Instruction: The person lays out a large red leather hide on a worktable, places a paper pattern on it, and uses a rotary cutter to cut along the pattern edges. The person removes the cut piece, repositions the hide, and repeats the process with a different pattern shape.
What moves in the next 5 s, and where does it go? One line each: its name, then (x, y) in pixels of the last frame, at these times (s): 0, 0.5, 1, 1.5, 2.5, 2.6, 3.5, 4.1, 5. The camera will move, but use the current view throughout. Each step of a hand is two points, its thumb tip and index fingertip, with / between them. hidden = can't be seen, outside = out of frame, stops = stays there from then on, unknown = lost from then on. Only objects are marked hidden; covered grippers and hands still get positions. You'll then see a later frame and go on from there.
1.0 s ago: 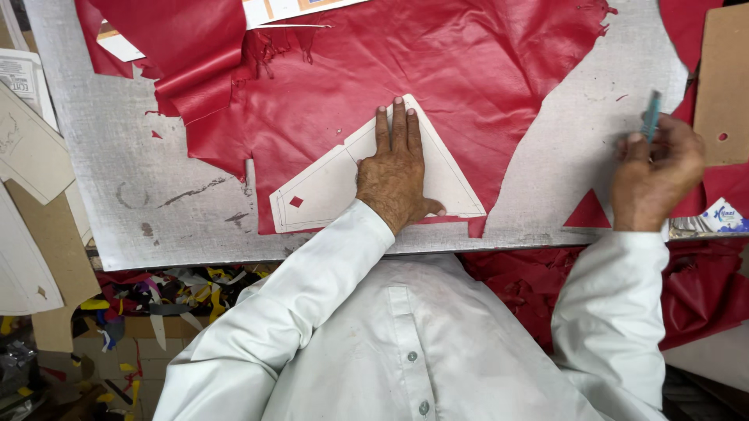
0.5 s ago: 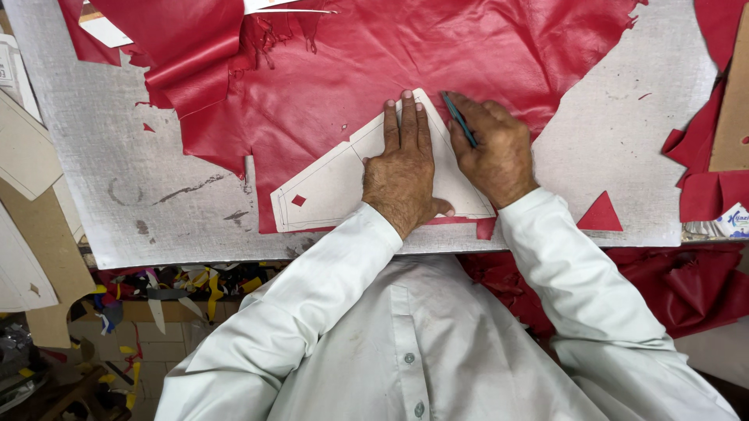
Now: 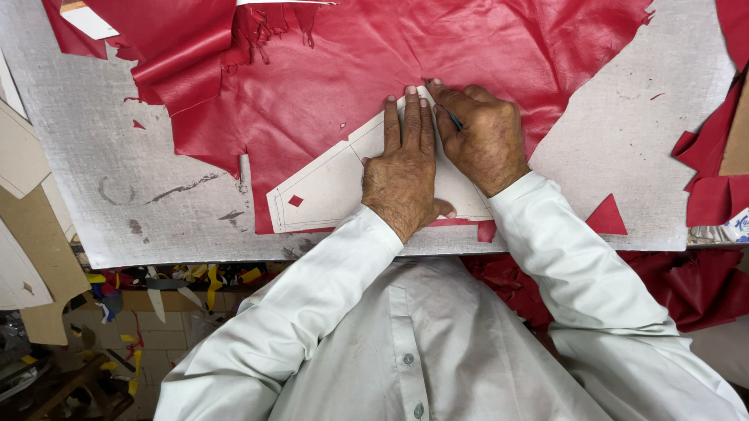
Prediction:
teal-handled cutting knife: (451, 116) (464, 145) (478, 176) (493, 209) hidden hidden (526, 234) (484, 226) (522, 185)
left hand: (447, 218)/(423, 100) (448, 219)/(416, 99) (444, 218)/(413, 107) (274, 228)/(278, 206) (294, 195)/(341, 165) (292, 194)/(338, 167) (271, 218)/(283, 191) (294, 224)/(283, 209) (302, 228)/(231, 184)
right hand: (439, 106)/(434, 84) (471, 167)/(466, 152) (515, 252)/(511, 237) (481, 223)/(473, 197) (380, 237)/(354, 220) (413, 234)/(385, 217) (510, 217)/(513, 192) (476, 211)/(483, 194) (480, 185)/(496, 174)

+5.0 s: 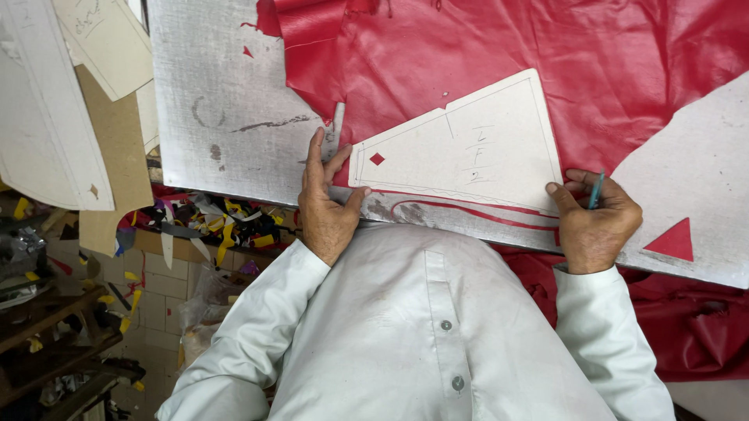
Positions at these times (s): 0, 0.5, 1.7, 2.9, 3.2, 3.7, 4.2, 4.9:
teal-handled cutting knife: (596, 193) (589, 177) (597, 172) (595, 169) (503, 137) (410, 126) (518, 96) (631, 54)
left hand: (369, 190)/(320, 130) (370, 186)/(314, 128) (366, 182)/(320, 129) (375, 186)/(372, 160) (381, 182)/(382, 166) (384, 185)/(385, 169) (390, 187)/(382, 165) (369, 167)/(374, 161)
right hand: (550, 186)/(570, 178) (547, 175)/(562, 177) (545, 170)/(557, 173) (549, 170)/(568, 169) (503, 150)/(495, 132) (377, 151)/(362, 136) (495, 120)/(468, 102) (598, 73)/(577, 59)

